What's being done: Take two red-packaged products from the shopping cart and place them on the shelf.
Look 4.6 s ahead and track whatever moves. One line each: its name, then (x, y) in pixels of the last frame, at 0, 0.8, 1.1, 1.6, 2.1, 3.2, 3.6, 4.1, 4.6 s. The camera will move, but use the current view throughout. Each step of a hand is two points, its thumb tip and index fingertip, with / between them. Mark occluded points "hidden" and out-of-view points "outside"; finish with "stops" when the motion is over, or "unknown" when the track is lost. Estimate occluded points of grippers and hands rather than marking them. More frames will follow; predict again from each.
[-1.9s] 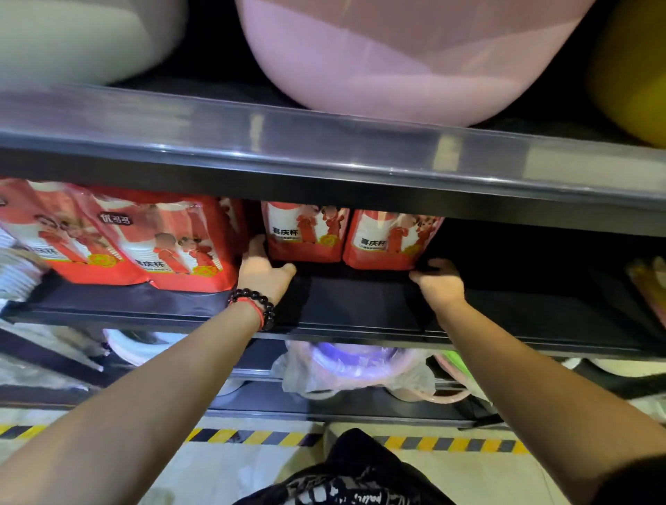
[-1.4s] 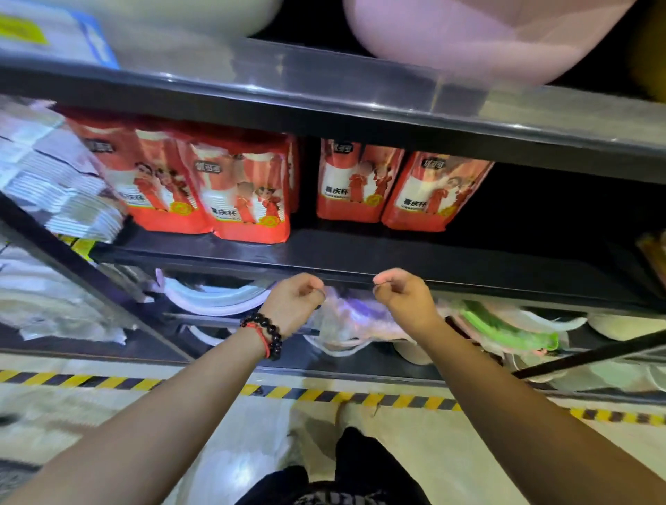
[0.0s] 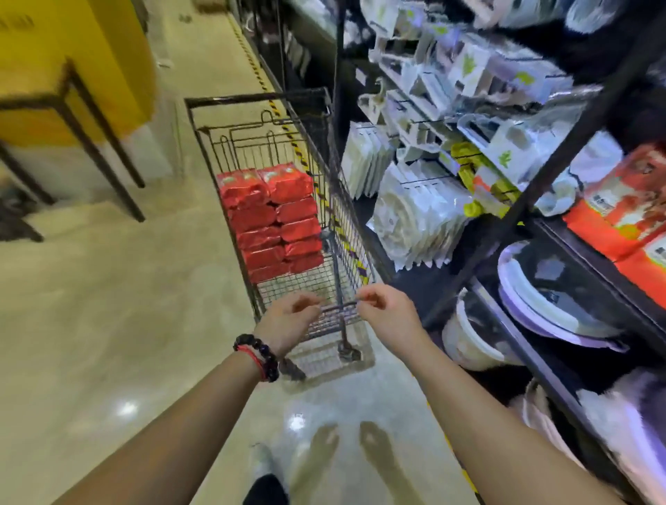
red pack of paper cups: (285, 182) (285, 182) (285, 182) (281, 181) (285, 187) (234, 206) (209, 216) (203, 220) (209, 213)
red pack of paper cups: (241, 190) (241, 190) (241, 190) (241, 190) (241, 190) (241, 190) (236, 183) (239, 191) (272, 184)
left hand: (318, 304)/(324, 303) (251, 212)/(254, 210) (264, 183)/(267, 182) (263, 179)/(266, 178) (265, 186)/(269, 184) (229, 188)/(225, 199) (203, 194)/(197, 211) (193, 197)/(189, 213) (206, 188)/(192, 205)
right hand: (358, 304)/(354, 299) (279, 213)/(273, 207) (294, 184)/(290, 180) (295, 170)/(308, 175) (290, 177)/(304, 190) (276, 187)/(274, 189) (246, 167)/(250, 176) (232, 173)/(243, 186) (267, 170)/(276, 173)

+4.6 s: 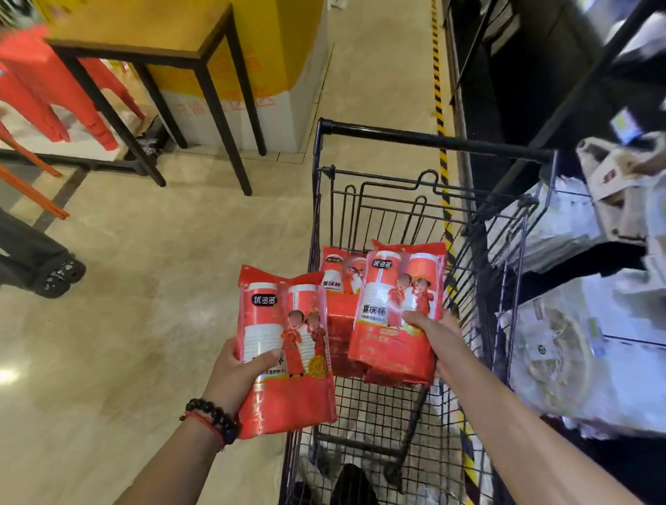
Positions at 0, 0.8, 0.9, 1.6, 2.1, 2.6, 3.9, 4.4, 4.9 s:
red pack of paper cups: (285, 350) outside outside hidden hidden hidden hidden hidden hidden
red pack of paper cups: (398, 310) outside outside hidden hidden hidden hidden hidden hidden
left hand: (283, 357)/(263, 338) outside/(343, 457) outside unknown
right hand: (399, 314)/(412, 304) outside outside unknown

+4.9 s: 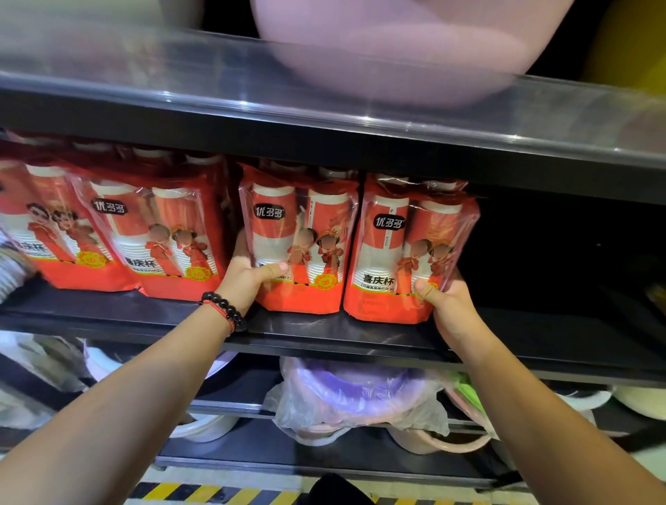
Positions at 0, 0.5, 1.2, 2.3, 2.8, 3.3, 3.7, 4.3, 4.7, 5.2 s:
red pack of paper cups: (299, 239) (297, 243) (310, 248) stops
left hand: (288, 268)/(270, 232) (289, 268)/(269, 239) (202, 423)/(201, 432) unknown
right hand: (411, 283)/(412, 264) (412, 285)/(417, 266) (328, 407)/(316, 399) unknown

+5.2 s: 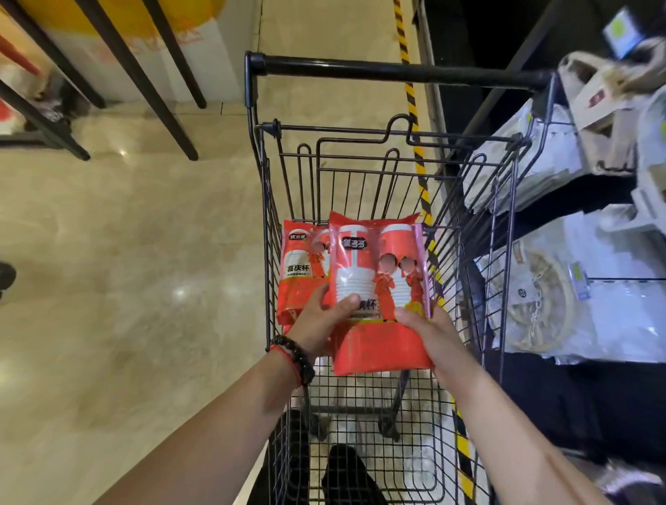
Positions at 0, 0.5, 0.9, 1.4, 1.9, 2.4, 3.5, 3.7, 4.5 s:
red pack of paper cups: (379, 294) (334, 316) (250, 319) (223, 323) (234, 327) (252, 374) outside outside hidden
red pack of paper cups: (304, 266) (304, 266) (304, 266) (318, 272) (320, 289) (394, 364) outside outside hidden
left hand: (367, 300)/(342, 283) (330, 324)/(322, 302) (232, 328)/(234, 310) (205, 329)/(212, 311) (216, 332)/(219, 310) (245, 401)/(230, 355) outside outside unknown
right hand: (395, 312)/(391, 298) (353, 334)/(360, 312) (341, 290)/(340, 292) (315, 262)/(338, 274) (316, 291)/(334, 287) (391, 378)/(410, 350) outside outside unknown

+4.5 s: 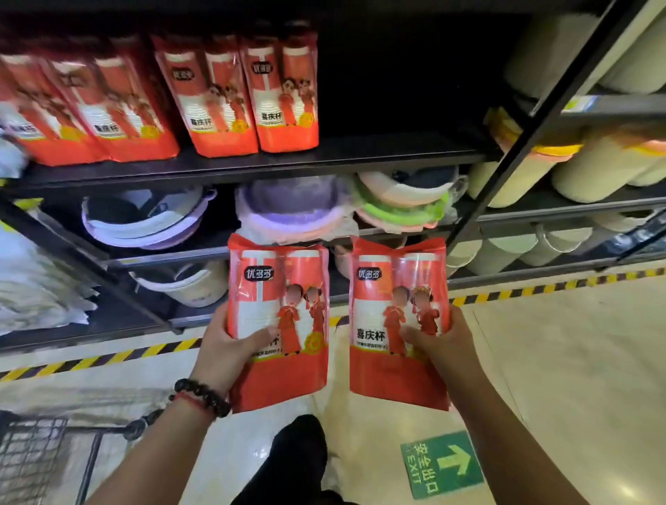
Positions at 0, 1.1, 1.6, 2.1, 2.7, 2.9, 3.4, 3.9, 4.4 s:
red pack of paper cups: (278, 323) (380, 131) (382, 102) (375, 86) (362, 63) (359, 52) (353, 48) (352, 47) hidden
red pack of paper cups: (399, 322) (470, 116) (466, 87) (446, 82) (425, 60) (420, 51) (414, 43) (414, 42) hidden
left hand: (276, 333)/(256, 302) (383, 137)/(359, 120) (382, 107)/(362, 91) (380, 94)/(353, 80) (358, 80)/(340, 57) (355, 73)/(339, 52) (348, 61)/(332, 44) (349, 70)/(330, 60) (365, 104)/(355, 107)
right hand: (397, 333)/(422, 307) (471, 129)/(485, 118) (463, 98)/(480, 81) (445, 99)/(445, 94) (424, 74)/(430, 61) (418, 77)/(428, 61) (409, 79)/(420, 59) (410, 81)/(418, 62) (422, 116)/(420, 112)

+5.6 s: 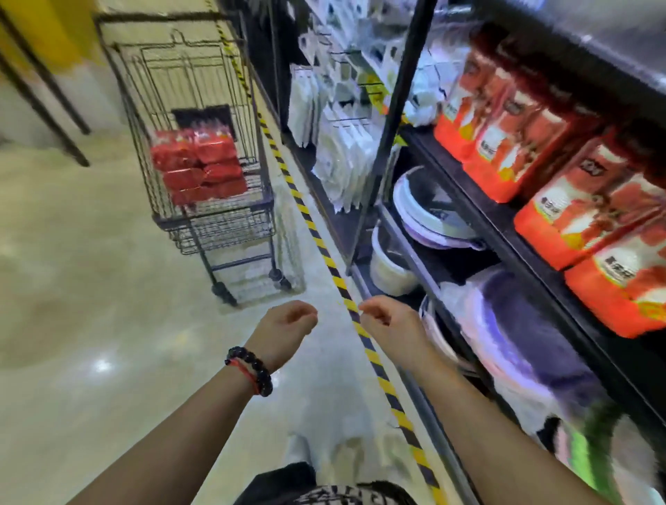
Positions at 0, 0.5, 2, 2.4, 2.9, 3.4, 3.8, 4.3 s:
red pack of paper cups: (213, 144) (213, 144) (213, 144) (213, 144) (211, 145) (204, 122) (187, 112) (155, 115)
left hand: (313, 318)/(319, 319) (212, 277)/(217, 276) (161, 119)/(163, 118) (178, 123)/(182, 123) (174, 132)/(178, 129) (173, 106)/(173, 131) (174, 91)/(178, 121) (146, 103)/(149, 120)
right hand: (362, 318)/(358, 311) (257, 256)/(248, 250) (202, 126)/(193, 117) (212, 129)/(211, 132) (208, 138)/(223, 150) (205, 117)/(215, 125) (186, 104)/(200, 119) (193, 110)/(194, 121)

